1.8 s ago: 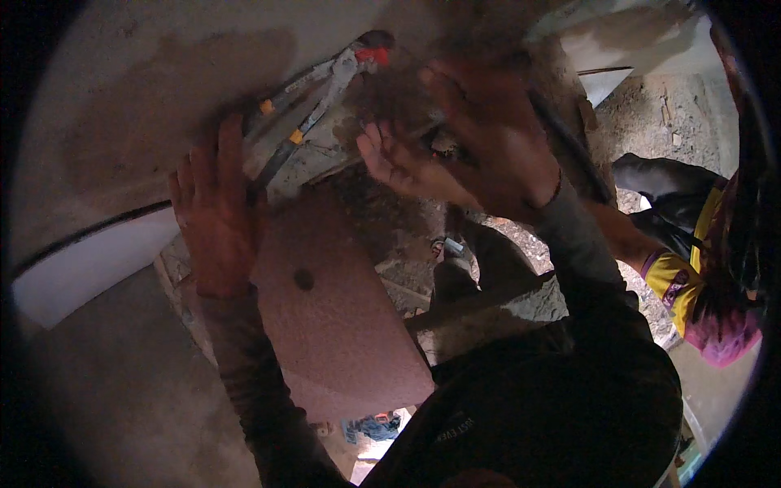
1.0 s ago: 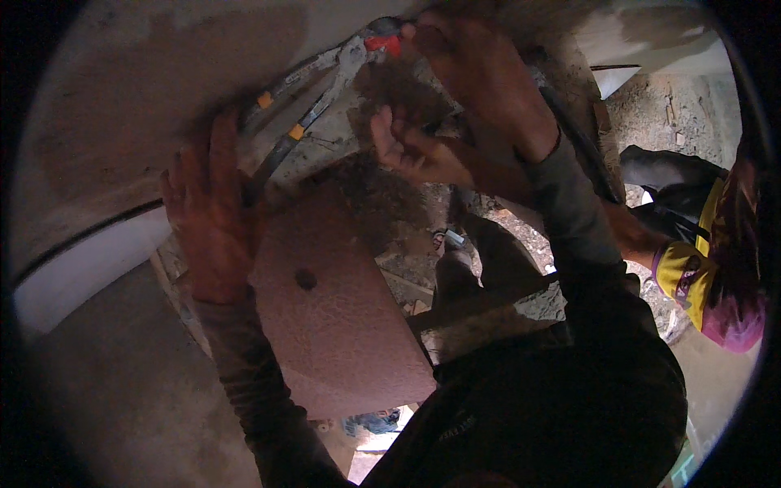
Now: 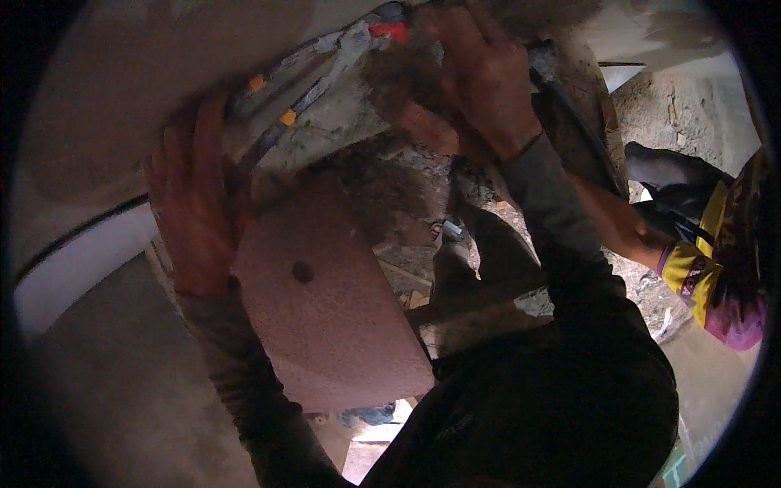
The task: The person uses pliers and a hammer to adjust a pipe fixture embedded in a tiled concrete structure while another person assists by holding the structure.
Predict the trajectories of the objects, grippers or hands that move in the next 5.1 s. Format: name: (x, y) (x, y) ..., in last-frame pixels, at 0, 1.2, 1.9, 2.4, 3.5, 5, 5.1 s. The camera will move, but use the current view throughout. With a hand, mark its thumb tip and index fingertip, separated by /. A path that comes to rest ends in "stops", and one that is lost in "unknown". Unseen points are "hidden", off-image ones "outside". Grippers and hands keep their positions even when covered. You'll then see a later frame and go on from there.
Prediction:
pliers with black and yellow handles: (305, 77) (306, 95) (303, 97) (313, 112) (303, 120) (343, 112) (337, 109)
left hand: (236, 167)/(221, 88) (248, 152)/(249, 99) (243, 157)/(245, 104) (262, 181)/(249, 139) (248, 163)/(247, 127) (352, 177)/(334, 153) (339, 177)/(326, 157)
right hand: (418, 57)/(431, 22) (397, 47)/(399, 46) (398, 58)/(394, 65) (395, 64)/(397, 71) (395, 57)/(391, 60) (338, 107)/(334, 115) (336, 106)/(333, 116)

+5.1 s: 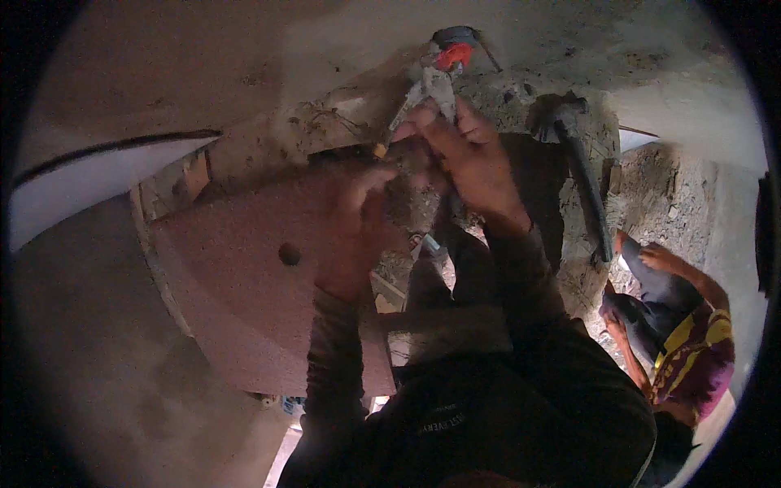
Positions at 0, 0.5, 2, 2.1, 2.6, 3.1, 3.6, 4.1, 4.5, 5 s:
pliers with black and yellow handles: (417, 112) (400, 99) (426, 105) (414, 101) (429, 90) (429, 88) (432, 87) (436, 88) (455, 78) (467, 48)
metal nail: (489, 55) (489, 55) (489, 55) (489, 55) (489, 55) (489, 55) (489, 55) (544, 59) hidden hidden
left hand: (392, 200)/(381, 166) (340, 156)/(326, 138) (399, 165)/(382, 146) (410, 183)/(381, 138) (402, 135)/(366, 100) (380, 130)/(364, 85) (389, 126)/(367, 77) (404, 120)/(378, 72) (427, 118)/(407, 68) (438, 90)/(434, 39)
right hand: (424, 115)/(410, 120) (414, 98)/(403, 79) (472, 71)/(435, 61) (463, 68)/(434, 58) (458, 58)/(438, 55) (466, 73)/(446, 80) (519, 97)/(519, 85) (543, 79)/(544, 75) (555, 65)/(554, 63) (572, 57)/(576, 62)

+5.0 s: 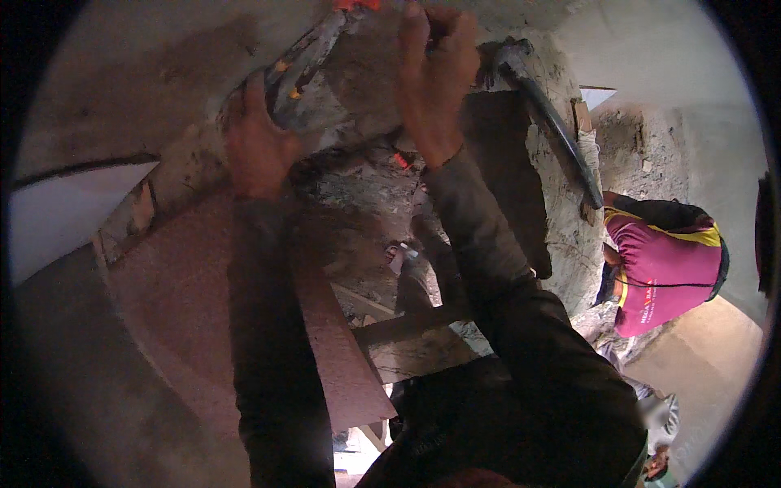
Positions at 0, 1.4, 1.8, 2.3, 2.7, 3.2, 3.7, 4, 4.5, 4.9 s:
pliers with black and yellow handles: (303, 63) (308, 67) (310, 63) (314, 53) (298, 53) (287, 46) (272, 31) (286, 33) (291, 38) (293, 39)
claw hammer: (543, 107) (543, 107) (543, 107) (543, 107) (543, 107) (543, 107) (543, 61) (431, 53) (431, 72) (438, 72)
left hand: (284, 126)/(257, 70) (287, 121)/(277, 74) (292, 109)/(285, 68) (292, 102)/(283, 62) (289, 106)/(280, 63) (270, 87)/(252, 66) (265, 95)/(243, 46) (271, 97)/(237, 45) (284, 95)/(248, 54) (291, 96)/(247, 56)
right hand: (407, 11)/(421, 17) (441, 18)/(442, 25) outside/(446, 15) outside/(435, 1) (473, 44)/(487, 31) (559, 126)/(568, 113) (538, 104)/(517, 110) (412, 83)/(368, 103) (405, 91)/(356, 106) (403, 86)/(356, 99)

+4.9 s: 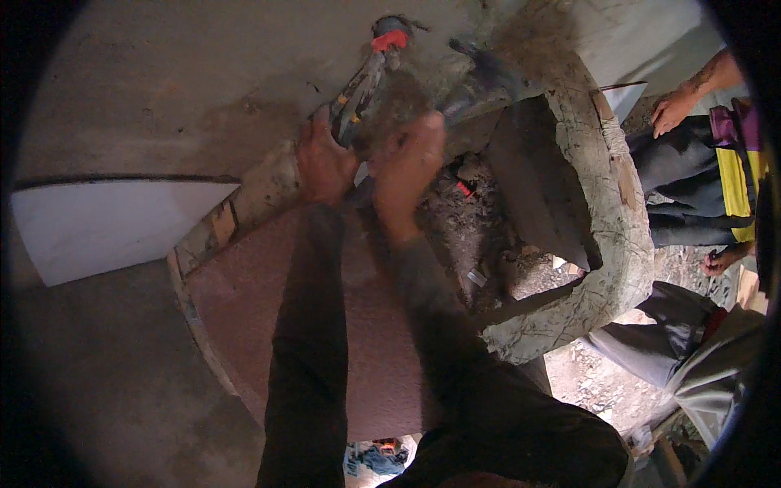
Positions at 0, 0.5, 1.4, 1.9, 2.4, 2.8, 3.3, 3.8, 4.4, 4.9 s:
claw hammer: (459, 100) (446, 83) (483, 111) (444, 74) (480, 99) (431, 80) (445, 95) (439, 82) stops
right hand: (434, 110)/(407, 126) (427, 101)/(405, 117) (413, 112)/(417, 121) (420, 94)/(401, 111) (423, 99)/(411, 110) (413, 92)/(402, 107) (406, 95)/(407, 97) (415, 101)/(411, 109) (422, 97)/(432, 96) (419, 91)/(424, 89)

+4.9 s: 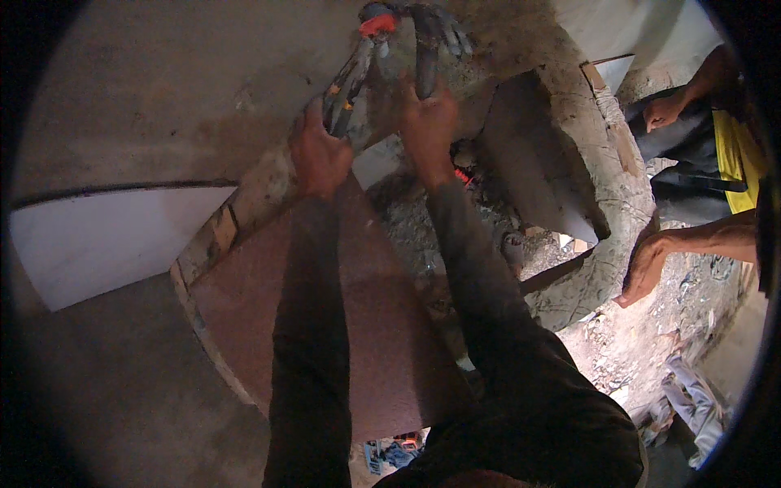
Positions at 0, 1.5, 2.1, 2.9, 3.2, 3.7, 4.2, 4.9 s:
pliers with black and yellow handles: (348, 83) (348, 91) (353, 109) (354, 116) (352, 118) (351, 119) (351, 115) (346, 99)
claw hammer: (427, 59) (559, 30) (499, 52) (497, 69) (490, 69) (482, 71) (480, 76) (642, 144)
left hand: (339, 131)/(318, 100) (339, 132)/(318, 101) (340, 155)/(316, 119) (356, 156)/(322, 120) (351, 160)/(319, 121) (343, 163)/(318, 121) (342, 151)/(320, 116) (344, 151)/(322, 118)
right hand: (409, 74)/(413, 72) (555, 49)/(562, 21) (506, 55)/(502, 21) (498, 73)/(484, 33) (495, 76)/(487, 36) (488, 70)/(483, 35) (488, 73)/(484, 39) (644, 158)/(650, 133)

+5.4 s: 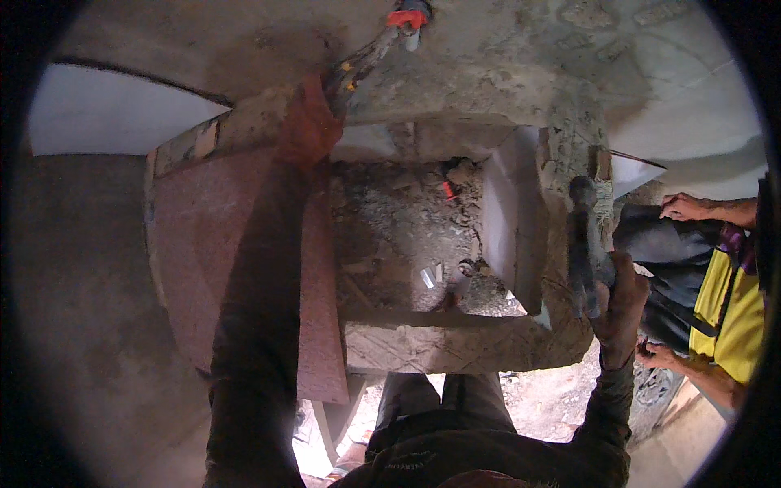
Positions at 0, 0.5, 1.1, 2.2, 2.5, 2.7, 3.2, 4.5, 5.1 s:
pliers with black and yellow handles: (359, 65) (353, 69) (352, 73) (357, 71) (351, 69) (352, 68) (313, 64) (320, 60) (324, 58)
claw hammer: (591, 250) (546, 234) (584, 133) (580, 128) (576, 122) stops
left hand: (335, 107)/(320, 72) (329, 103)/(319, 69) (336, 102)/(318, 71) (336, 110)/(315, 81) (330, 107)/(323, 88) (331, 102)/(326, 84) (310, 107)/(312, 87) (313, 89)/(304, 76) (317, 84)/(310, 72)
right hand: (584, 280)/(605, 256) (550, 257)/(574, 238) (593, 146)/(602, 132) (589, 137)/(591, 116) (589, 133)/(590, 112) (594, 147)/(592, 131) (648, 291)/(651, 292) (683, 330)/(692, 323) (490, 361)/(503, 347)

